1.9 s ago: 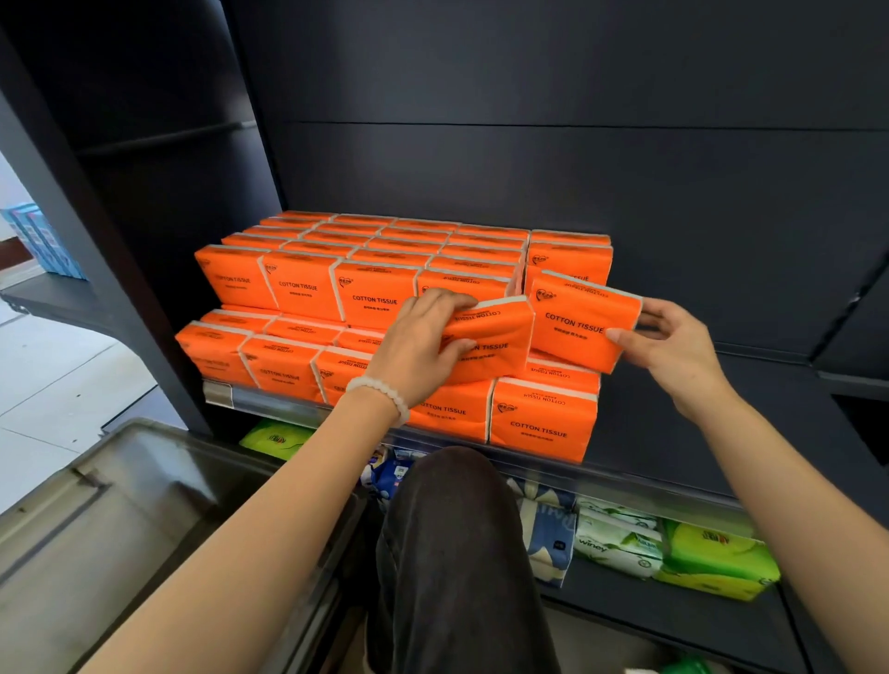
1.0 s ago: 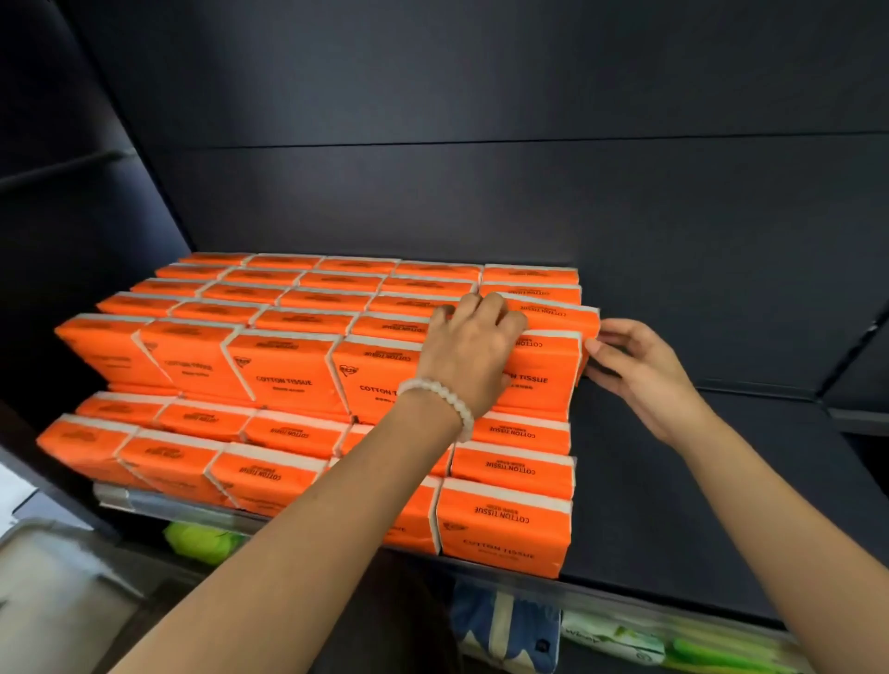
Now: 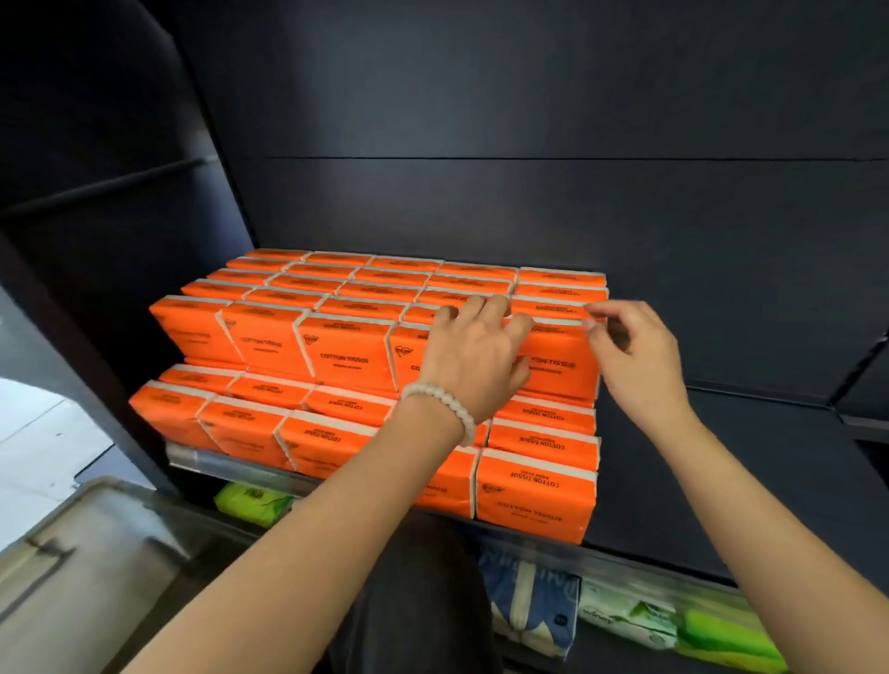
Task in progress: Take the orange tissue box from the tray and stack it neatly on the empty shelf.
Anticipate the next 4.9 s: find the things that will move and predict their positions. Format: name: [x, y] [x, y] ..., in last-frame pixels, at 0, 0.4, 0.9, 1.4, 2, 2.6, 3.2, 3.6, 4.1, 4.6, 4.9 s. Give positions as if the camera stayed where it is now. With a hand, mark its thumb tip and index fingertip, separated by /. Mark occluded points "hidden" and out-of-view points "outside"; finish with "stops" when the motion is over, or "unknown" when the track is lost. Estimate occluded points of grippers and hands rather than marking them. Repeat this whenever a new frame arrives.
orange cotton tissue pack: [545, 360] [441, 370] [441, 370] [441, 370] [441, 370] [441, 370] hidden hidden hidden hidden hidden
orange cotton tissue pack: [556, 313] [535, 362] [540, 364] [540, 364] [532, 376] [514, 390] hidden hidden hidden hidden hidden
left hand: [525, 358]/[519, 322] [382, 439]/[378, 411] [416, 424]/[413, 408] [390, 440]/[385, 426] [294, 490]/[287, 473] [201, 579]/[189, 553] outside outside outside outside outside/[146, 667]
right hand: [589, 318]/[583, 306] [530, 358]/[534, 336] [543, 360]/[537, 319] [506, 358]/[496, 325] [498, 361]/[479, 331] [352, 451]/[331, 415] [205, 614]/[192, 584] [211, 637]/[210, 610] [254, 669]/[259, 643] [235, 659]/[245, 635] [212, 657]/[231, 618]

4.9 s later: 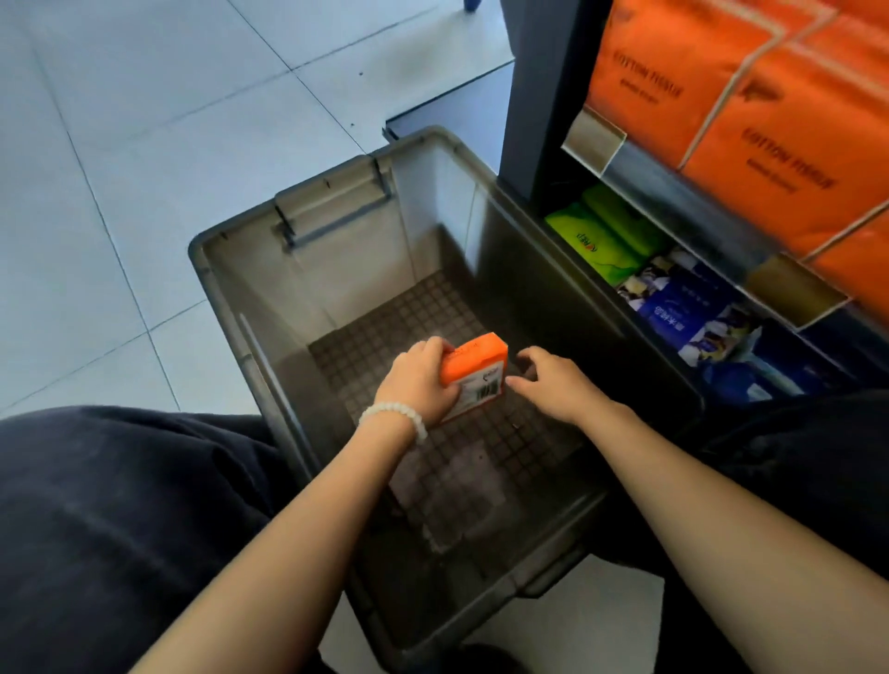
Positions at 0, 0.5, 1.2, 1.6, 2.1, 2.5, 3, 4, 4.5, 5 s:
orange cotton tissue pack: [469, 375] [471, 374] [474, 375] [461, 367] [465, 375] [469, 372] [475, 366] outside hidden hidden
left hand: [457, 381]/[451, 348] [455, 373]/[454, 338] [457, 360]/[440, 353] [447, 361]/[433, 344] [451, 353]/[429, 359] [460, 375]/[427, 343] [451, 359]/[432, 342] outside unknown
right hand: [505, 379]/[519, 353] [491, 400]/[492, 369] [498, 399]/[500, 369] [509, 385]/[503, 359] [499, 370]/[500, 351] [486, 389]/[503, 360] [501, 390]/[503, 347] outside unknown

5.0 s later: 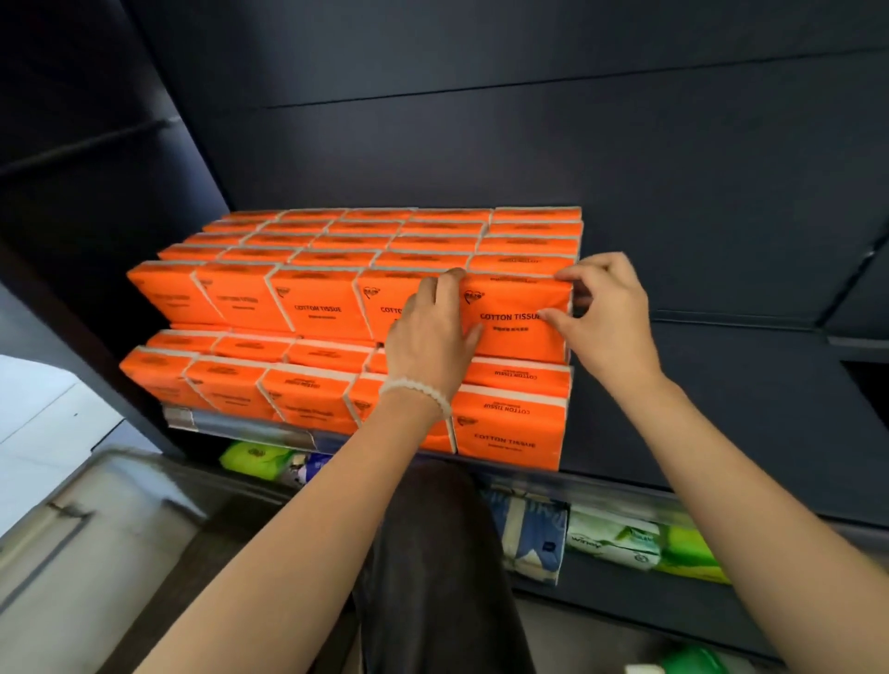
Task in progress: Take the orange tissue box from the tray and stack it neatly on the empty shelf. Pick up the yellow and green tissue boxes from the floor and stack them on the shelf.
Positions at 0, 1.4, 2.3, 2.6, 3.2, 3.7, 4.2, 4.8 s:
left hand: [480, 321]/[458, 272] [202, 502]/[187, 491] [386, 412]/[356, 363] [447, 416]/[418, 363] [609, 450]/[584, 402] [817, 610]/[786, 538] outside/[806, 656] outside
right hand: [539, 309]/[553, 272] [235, 454]/[256, 425] [409, 424]/[423, 367] [504, 435]/[524, 382] [719, 501]/[767, 453] outside outside outside

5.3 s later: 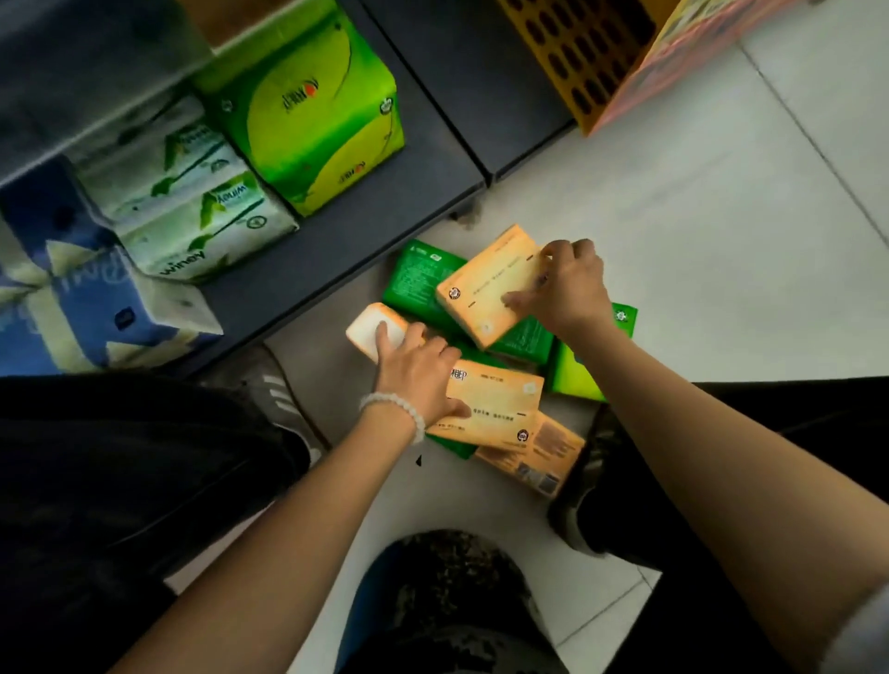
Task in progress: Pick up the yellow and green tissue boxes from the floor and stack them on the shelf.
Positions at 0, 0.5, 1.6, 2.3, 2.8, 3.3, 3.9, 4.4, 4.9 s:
yellow tissue pack: [486, 404] [491, 411] hidden outside hidden hidden hidden hidden hidden
yellow tissue pack: [495, 285] [496, 294] hidden outside outside outside outside outside outside
right hand: [506, 295]/[548, 252] [496, 307]/[541, 300] unknown

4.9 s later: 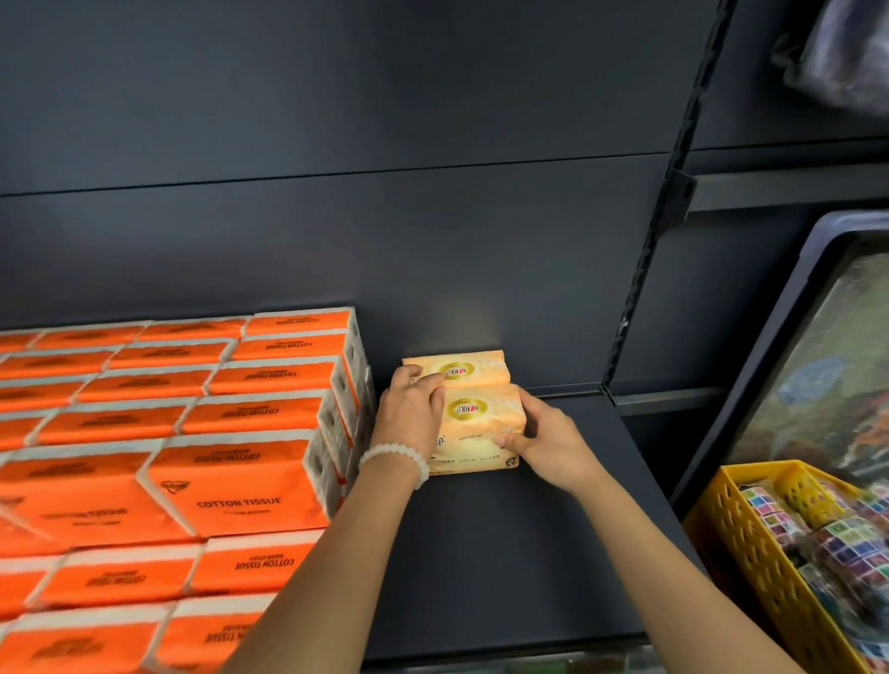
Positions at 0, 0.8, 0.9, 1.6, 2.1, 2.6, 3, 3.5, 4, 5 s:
yellow tissue pack: [472, 428] [464, 407] stops
yellow tissue pack: outside outside outside outside outside outside outside outside [519, 643] [486, 561]
yellow tissue pack: outside outside outside outside outside outside outside hidden outside [653, 657]
left hand: [437, 383]/[438, 370] outside/[602, 638] outside outside outside outside outside outside [565, 613]/[525, 523] [502, 582]/[482, 456]
right hand: [494, 436]/[494, 389] outside/[659, 622] outside outside outside outside outside outside [711, 580]/[763, 504] [651, 600]/[691, 548]

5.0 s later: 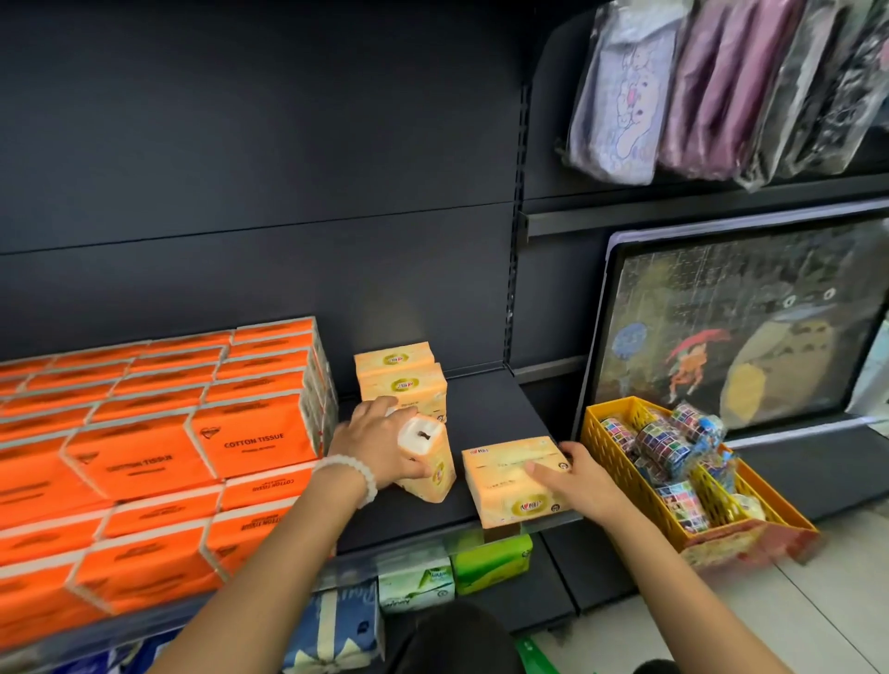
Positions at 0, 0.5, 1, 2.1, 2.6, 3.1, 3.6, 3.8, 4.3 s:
yellow tissue pack: [422, 457] [422, 457] [418, 454] [403, 456] [424, 433] [414, 417] [408, 404] stops
yellow tissue pack: [518, 481] [522, 488] [531, 455] [536, 453] [529, 451] [461, 450] [424, 455] [416, 456] [416, 457]
left hand: [433, 467]/[415, 399] [440, 463]/[416, 405] [388, 442]/[416, 385] [424, 429]/[414, 401] [404, 434]/[401, 390] [392, 418]/[380, 378] [407, 415]/[389, 393] [400, 414]/[384, 394] [405, 415]/[392, 395]
right hand: [525, 467]/[554, 443] [527, 485]/[558, 462] [543, 470]/[562, 406] [549, 444]/[565, 406] [553, 467]/[559, 408] [484, 459]/[486, 404] [444, 461]/[446, 405] [437, 462]/[440, 408] [451, 466]/[456, 418]

